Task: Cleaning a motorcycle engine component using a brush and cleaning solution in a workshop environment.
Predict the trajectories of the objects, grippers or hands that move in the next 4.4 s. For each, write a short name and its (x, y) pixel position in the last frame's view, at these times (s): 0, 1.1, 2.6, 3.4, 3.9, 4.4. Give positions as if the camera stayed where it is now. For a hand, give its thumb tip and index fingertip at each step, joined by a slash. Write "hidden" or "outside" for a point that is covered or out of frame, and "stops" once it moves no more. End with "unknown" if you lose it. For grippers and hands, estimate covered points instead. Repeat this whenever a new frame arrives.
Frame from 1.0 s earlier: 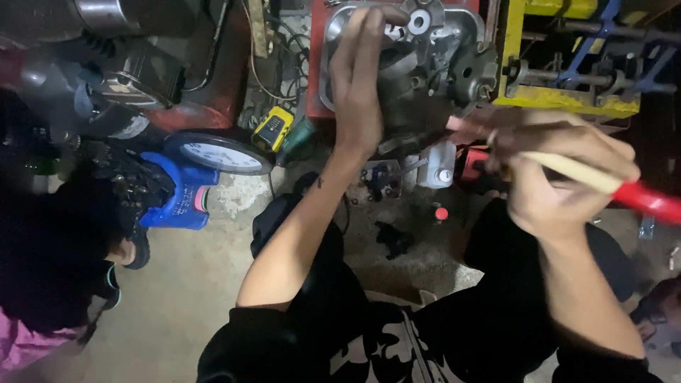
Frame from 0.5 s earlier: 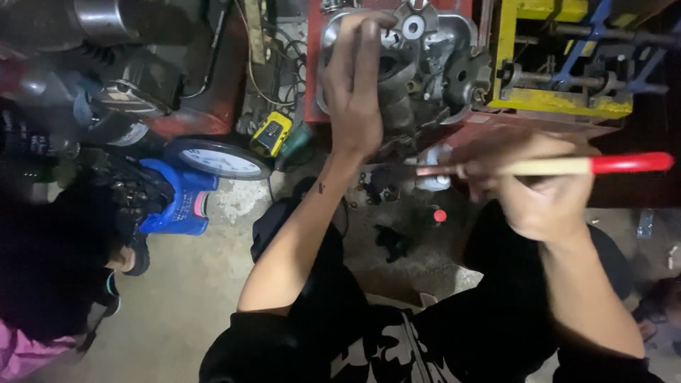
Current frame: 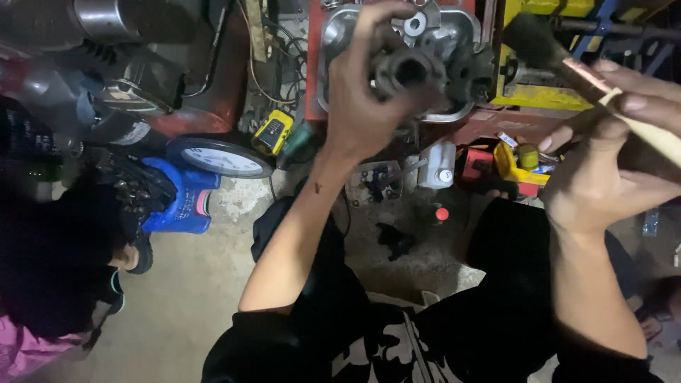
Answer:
paintbrush with cream and red handle: (642, 128) (562, 174) (571, 176) (599, 122) (597, 130) (547, 147)
dark cylindrical metal engine component: (405, 72) (422, 92) (423, 97) (420, 92) (398, 84) (408, 98)
left hand: (438, 81)/(408, 18) (469, 136)/(432, 38) (467, 122)/(432, 45) (473, 138)/(423, 33) (353, 44)/(378, 27) (406, 51)/(417, 25)
right hand: (610, 118)/(617, 101) (530, 136)/(519, 156) (540, 127)/(518, 156) (561, 110)/(555, 136) (557, 98)/(566, 118) (520, 124)/(512, 135)

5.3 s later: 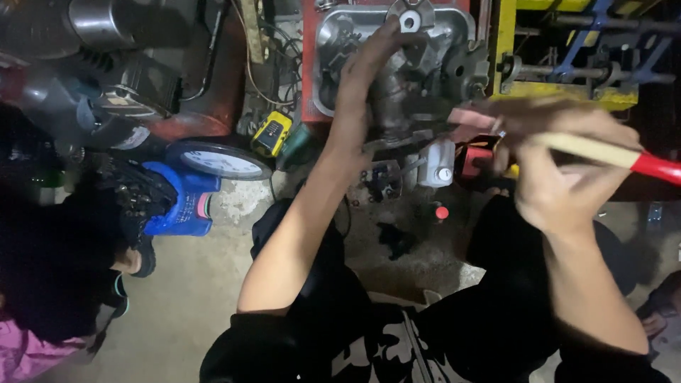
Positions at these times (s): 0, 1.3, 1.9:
paintbrush with cream and red handle: (553, 140) (546, 121) (549, 107)
left hand: (380, 47)/(413, 33) (378, 46)/(387, 25) (374, 50)/(372, 32)
right hand: (511, 128)/(503, 148) (515, 127)/(526, 125) (510, 109)/(523, 109)

